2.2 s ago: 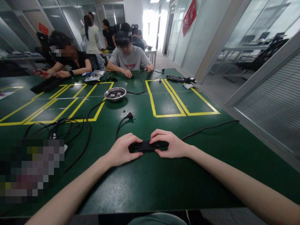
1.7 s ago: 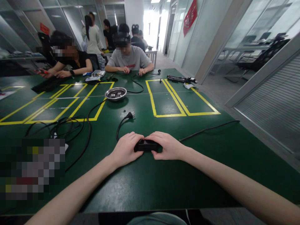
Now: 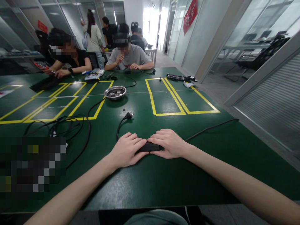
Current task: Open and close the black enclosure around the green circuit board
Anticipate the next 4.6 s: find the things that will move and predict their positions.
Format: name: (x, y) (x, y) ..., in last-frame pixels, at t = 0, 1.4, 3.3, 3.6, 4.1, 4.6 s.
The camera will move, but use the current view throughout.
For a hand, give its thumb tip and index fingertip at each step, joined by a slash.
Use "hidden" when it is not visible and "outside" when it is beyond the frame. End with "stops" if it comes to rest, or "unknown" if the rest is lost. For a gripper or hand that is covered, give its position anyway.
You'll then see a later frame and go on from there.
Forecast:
black enclosure lid: (149, 146) (144, 141) (207, 106) (208, 108) (188, 122) (142, 154)
black enclosure base: (149, 150) (146, 144) (201, 112) (201, 113) (181, 132) (148, 166)
green circuit board with power cord: hidden hidden (203, 110) (203, 109) (182, 128) (151, 156)
left hand: (148, 152)/(146, 144) (145, 143)/(145, 139) (140, 144)/(143, 141) (140, 144)/(143, 141) (141, 145)/(143, 141) (135, 142)/(128, 150)
right hand: (149, 153)/(147, 144) (148, 148)/(142, 137) (211, 105)/(209, 109) (208, 104)/(212, 103) unknown

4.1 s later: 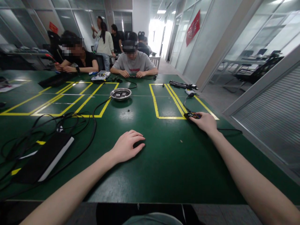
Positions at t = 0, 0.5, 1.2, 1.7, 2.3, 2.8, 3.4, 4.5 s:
black enclosure lid: (190, 125) (149, 149) (139, 143) (139, 143) (145, 132) (144, 130) stops
black enclosure base: (182, 136) (150, 165) (151, 165) (151, 165) (152, 161) (146, 149) stops
green circuit board with power cord: (183, 132) (152, 157) (152, 153) (151, 151) (150, 148) (147, 145) (146, 142) (145, 141)
left hand: (144, 144)/(145, 142) (139, 141)/(131, 148) (65, 149)/(61, 142) (109, 149)/(110, 139) (148, 161)/(149, 139) (146, 153)/(148, 134) (144, 147)/(146, 140) (143, 148)/(147, 135)

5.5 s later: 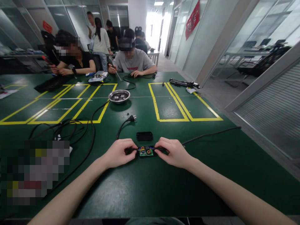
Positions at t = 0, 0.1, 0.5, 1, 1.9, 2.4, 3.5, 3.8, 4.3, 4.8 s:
black enclosure lid: (145, 136) (145, 136) (145, 136) (145, 136) (145, 136) (145, 136) (147, 136) (147, 137) (148, 139) (148, 144)
black enclosure base: (146, 155) (146, 155) (147, 153) (147, 151) (146, 148) stops
green circuit board with power cord: (146, 152) (147, 151) (147, 151) (147, 150) (146, 145) (147, 146) (147, 146) (147, 146) (147, 146) hidden
left hand: (135, 152)/(136, 154) (136, 152)/(138, 152) (136, 152)/(135, 156) (135, 150)/(134, 154) (137, 142)/(135, 147) (137, 142)/(141, 139) (137, 138)/(140, 133) (138, 139)/(139, 134) (139, 151)/(142, 138) (139, 152)/(142, 143)
right hand: (156, 150)/(156, 151) (157, 149)/(156, 150) (158, 147)/(158, 151) (157, 147)/(159, 151) (154, 142)/(156, 146) (155, 141)/(149, 138) (154, 139)/(150, 131) (154, 138)/(150, 133) (155, 140)/(151, 138) (156, 149)/(150, 147)

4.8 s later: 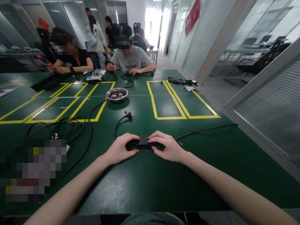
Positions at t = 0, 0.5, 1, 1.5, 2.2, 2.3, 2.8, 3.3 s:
left hand: (136, 150)/(139, 141) (139, 149)/(143, 140) (143, 150)/(145, 142) (142, 148)/(144, 143) (146, 149)/(147, 141) (146, 149)/(147, 141) (144, 149)/(144, 139) (144, 146)/(143, 145)
right hand: (153, 147)/(148, 144) (151, 148)/(144, 141) (153, 147)/(145, 142) (148, 148)/(144, 143) (147, 149)/(145, 143) (147, 149)/(145, 142) (148, 148)/(145, 142) (153, 148)/(146, 144)

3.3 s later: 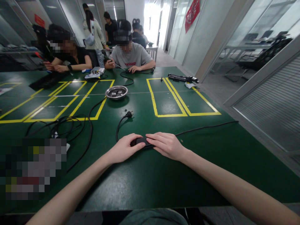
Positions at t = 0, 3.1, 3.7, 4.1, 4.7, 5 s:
black enclosure lid: (144, 141) (207, 110) (207, 111) (196, 113) (178, 120) (167, 124)
black enclosure base: (145, 146) (202, 116) (202, 115) (190, 115) (148, 158) (150, 162)
green circuit board with power cord: hidden (205, 114) (212, 110) (195, 114) (147, 154) (148, 152)
left hand: (145, 143)/(144, 142) (143, 150)/(147, 146) (143, 150)/(147, 147) (144, 150)/(147, 147) (149, 163)/(148, 150) (147, 157)/(147, 150)
right hand: (153, 146)/(146, 142) (212, 112)/(209, 114) (206, 111)/(212, 109) (187, 118)/(191, 115) (149, 165)/(145, 153) (150, 163)/(144, 145)

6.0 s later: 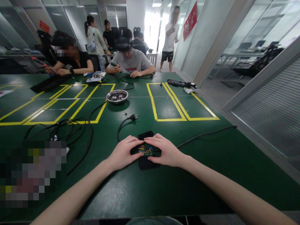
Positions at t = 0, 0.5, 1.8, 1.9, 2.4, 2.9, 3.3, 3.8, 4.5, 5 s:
black enclosure base: (148, 163) (149, 163) (147, 156) (147, 156) (147, 156) (147, 156) (147, 156) (147, 156) (147, 156) (146, 153)
green circuit board with power cord: (145, 151) (145, 148) (145, 145) (145, 144) (145, 144) (145, 144) (146, 144) (146, 144) (147, 154) (146, 150)
left hand: (142, 153)/(145, 144) (142, 150)/(144, 140) (141, 147)/(141, 138) (140, 146)/(141, 138) (138, 144)/(140, 142) (139, 146)/(140, 143) (140, 147)/(141, 144) (139, 145)/(140, 144) (134, 153)/(135, 155) (134, 151)/(135, 152)
right hand: (149, 158)/(142, 143) (152, 160)/(150, 148) (151, 151)/(153, 151) (151, 150)/(153, 151) (151, 152)/(153, 150) (150, 148)/(153, 149) (155, 145)/(154, 143) (154, 146)/(154, 143) (158, 152)/(157, 153) (156, 149)/(156, 150)

